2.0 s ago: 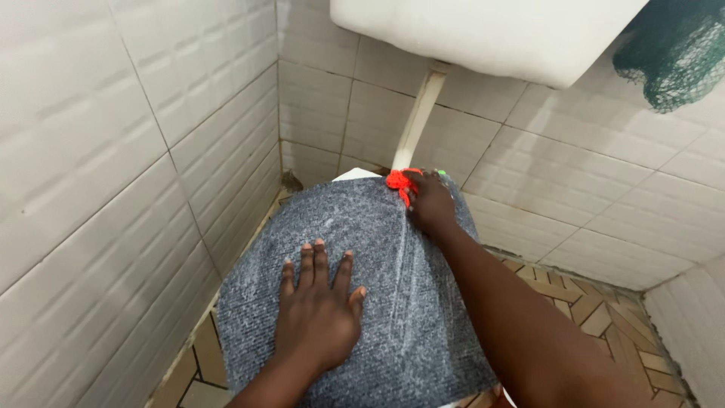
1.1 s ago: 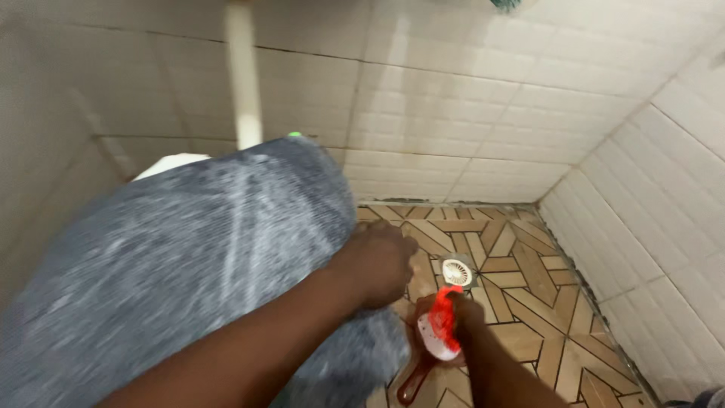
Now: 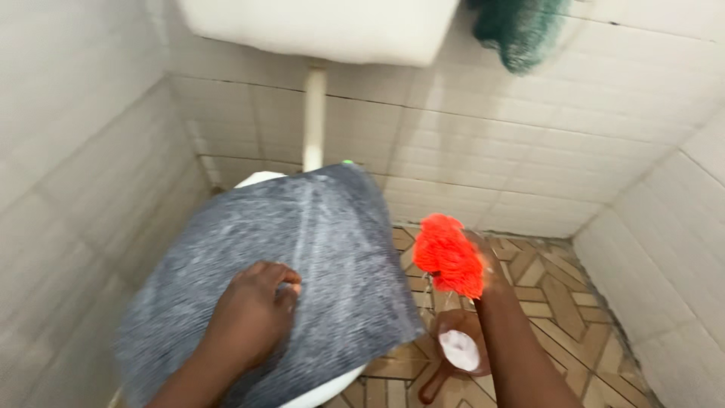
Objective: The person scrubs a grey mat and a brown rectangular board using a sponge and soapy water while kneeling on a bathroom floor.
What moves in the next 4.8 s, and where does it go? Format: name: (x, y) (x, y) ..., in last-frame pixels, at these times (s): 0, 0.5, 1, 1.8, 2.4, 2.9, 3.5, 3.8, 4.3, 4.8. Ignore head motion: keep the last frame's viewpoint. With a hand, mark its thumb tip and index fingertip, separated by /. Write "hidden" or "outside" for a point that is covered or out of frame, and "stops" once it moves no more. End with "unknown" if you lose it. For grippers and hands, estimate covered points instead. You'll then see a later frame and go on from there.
orange mesh sponge: (449, 256) (270, 257) (257, 276) (196, 237) (165, 188) (193, 390) (146, 269) outside (289, 166) (127, 300)
left hand: (290, 292)/(292, 286) (214, 313)/(218, 277) (183, 293)/(199, 298) (65, 292)/(120, 337) (36, 291)/(104, 335) outside/(52, 342) outside/(15, 341) outside/(42, 332) outside/(51, 341) outside
right hand: (459, 241)/(436, 231) (263, 283)/(254, 250) (256, 321)/(237, 287) (203, 267)/(185, 238) (161, 197)/(143, 172) outside (136, 316)/(104, 293) outside (270, 167)/(267, 160) (72, 374)/(68, 361)

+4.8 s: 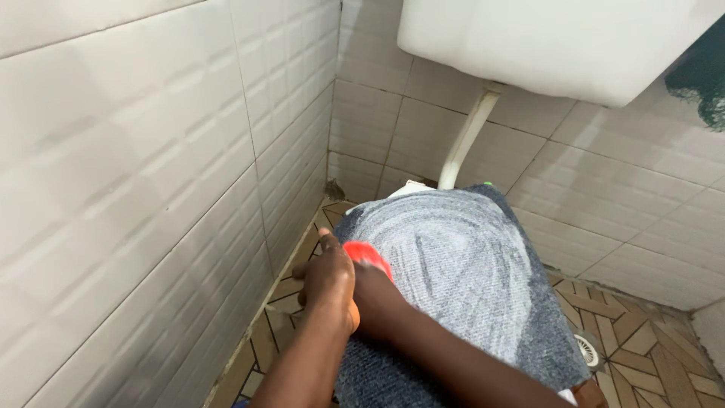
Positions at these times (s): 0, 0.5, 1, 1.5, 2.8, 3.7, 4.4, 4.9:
orange mesh sponge: (368, 260) (491, 249) (484, 350) (422, 367) (562, 319) (512, 296) (535, 302) (512, 256)
grey mat with brown backing: (442, 295) (442, 295) (442, 295) (439, 306) (423, 285) (439, 302) stops
left hand: (322, 232)/(305, 276) (400, 287)/(377, 288) (405, 287)/(393, 294) (405, 298)/(370, 287) (350, 322)/(378, 319) (430, 316)/(429, 285) (422, 316)/(423, 280) (450, 338)/(433, 286)
right hand: (330, 294)/(324, 285) (489, 260)/(492, 240) (499, 373)/(478, 338) (432, 389)/(419, 369) (568, 305)/(571, 283) (515, 320)/(511, 290) (529, 336)/(525, 306) (509, 265)/(510, 253)

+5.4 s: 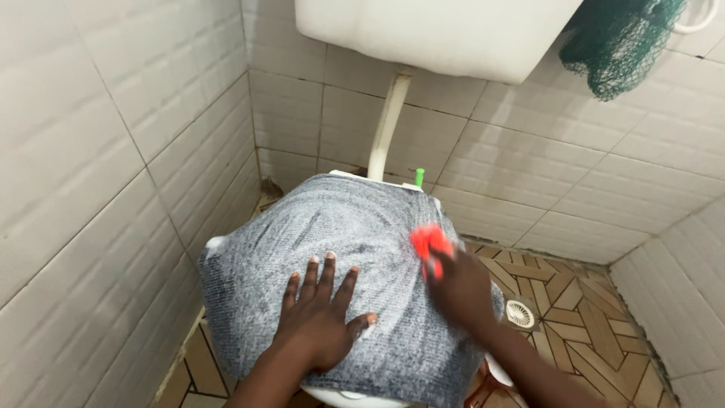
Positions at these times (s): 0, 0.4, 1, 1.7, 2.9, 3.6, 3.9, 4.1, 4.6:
orange mesh sponge: (431, 247) (427, 253) (393, 299) (473, 288) (387, 318) (501, 349) (545, 316) (602, 278) (434, 158)
grey mat with brown backing: (346, 289) (345, 289) (344, 288) (337, 287) (348, 287) (357, 286) (367, 285) (393, 291) (355, 280)
left hand: (372, 314)/(352, 268) (371, 310)/(355, 264) (371, 316)/(356, 264) (391, 375)/(364, 283) (369, 405)/(366, 285) (370, 308)/(353, 276) (366, 314)/(349, 275) (369, 313)/(354, 277) (353, 264)/(369, 271)
right hand: (428, 267)/(433, 251) (427, 275)/(431, 253) (408, 335)/(395, 300) (472, 296)/(482, 270) (396, 356)/(388, 318) (492, 313)/(493, 311) (531, 289)/(534, 280) (585, 261)/(586, 246) (410, 161)/(436, 147)

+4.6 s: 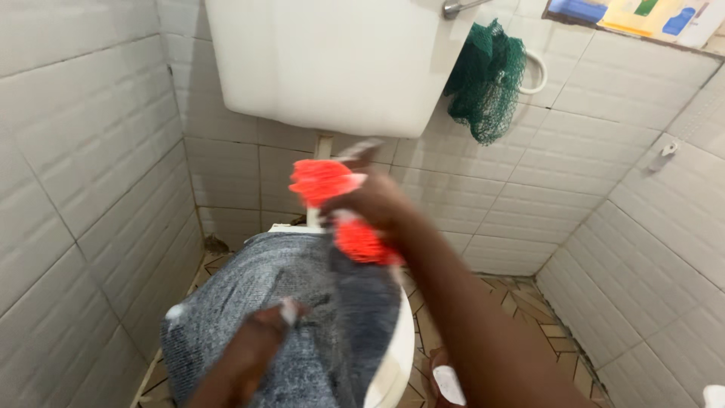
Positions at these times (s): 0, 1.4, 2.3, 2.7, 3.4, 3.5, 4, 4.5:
orange mesh sponge: (342, 210) (404, 322) (306, 261) (286, 262) (281, 235) (278, 261) (358, 254) (337, 342)
grey mat with brown backing: (289, 323) (311, 327) (289, 321) (292, 317) (290, 318) (285, 321) (299, 321) (292, 321)
left hand: (288, 309)/(307, 313) (267, 328)/(246, 304) (293, 377)/(249, 316) (299, 381)/(253, 320) (298, 387)/(252, 321) (295, 390)/(247, 322) (298, 389)/(252, 323) (298, 387)/(249, 318)
right hand: (322, 215)/(345, 201) (399, 268)/(411, 256) (295, 269)/(296, 257) (276, 248)/(272, 233) (276, 245)/(271, 233) (275, 273)/(270, 261) (356, 239)/(357, 231) (343, 362)/(339, 331)

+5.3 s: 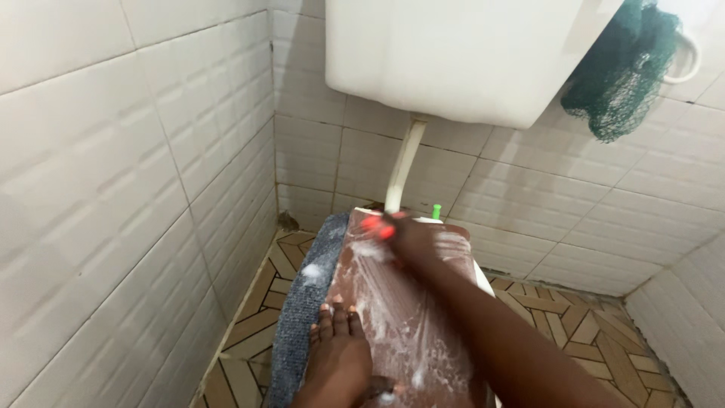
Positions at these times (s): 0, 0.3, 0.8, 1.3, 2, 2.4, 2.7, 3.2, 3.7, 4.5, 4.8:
orange mesh sponge: (382, 228) (437, 258) (456, 354) (318, 377) (342, 295) (314, 356) (358, 230) (417, 395) (422, 396) (426, 402) (486, 333)
grey mat with brown backing: (391, 312) (386, 317) (388, 318) (390, 318) (387, 321) (385, 321) (386, 324) (380, 316) (391, 311) (395, 319) (399, 326)
left hand: (396, 386)/(346, 306) (395, 388)/(340, 305) (357, 343)/(347, 324) (334, 294)/(327, 318) (281, 253)/(302, 280) (296, 246)/(313, 275) (322, 240)/(324, 276) (389, 325)/(342, 289) (396, 331)/(348, 290) (398, 336)/(349, 294) (406, 327)/(358, 297)
right hand: (385, 232)/(383, 213) (440, 258)/(452, 234) (458, 335)/(479, 315) outside/(258, 406) (334, 289)/(333, 263) (315, 380)/(301, 338) (361, 234)/(356, 209) outside/(406, 377) (425, 392)/(422, 358) outside/(421, 379) (477, 325)/(495, 300)

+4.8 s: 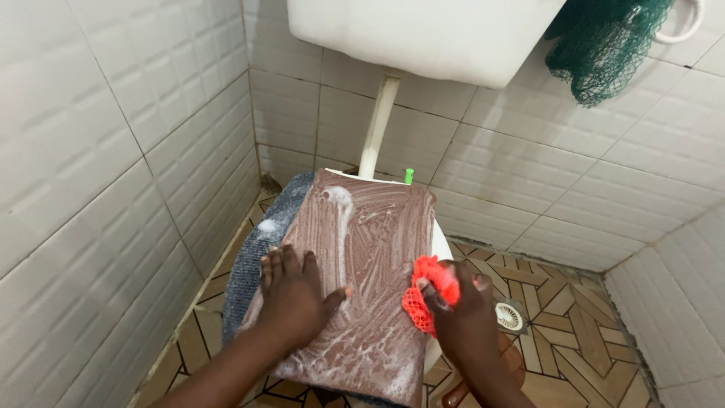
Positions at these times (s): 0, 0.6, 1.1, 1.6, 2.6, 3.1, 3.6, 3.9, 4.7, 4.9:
orange mesh sponge: (428, 292) (326, 270) (389, 337) (351, 292) (321, 306) (364, 330) (283, 260) (401, 321) (396, 259) (324, 203)
grey mat with brown backing: (346, 281) (344, 282) (330, 278) (331, 282) (333, 280) (330, 282) (340, 280) (330, 280) (333, 279) (345, 281)
left hand: (350, 281)/(310, 251) (339, 259)/(321, 223) (393, 360)/(389, 324) (350, 304)/(348, 272) (323, 307)/(307, 270) (371, 352)/(353, 306) (286, 266)/(263, 242) (393, 337)/(389, 306) (397, 268)/(381, 245) (313, 181)/(310, 194)
right hand: (419, 284)/(443, 262) (391, 326)/(404, 277) (412, 327)/(406, 276) (403, 330)/(397, 281) (405, 334)/(393, 282) (405, 334)/(396, 283) (393, 328)/(391, 277) (400, 332)/(397, 279) (400, 335)/(413, 280) (400, 337)/(410, 277)

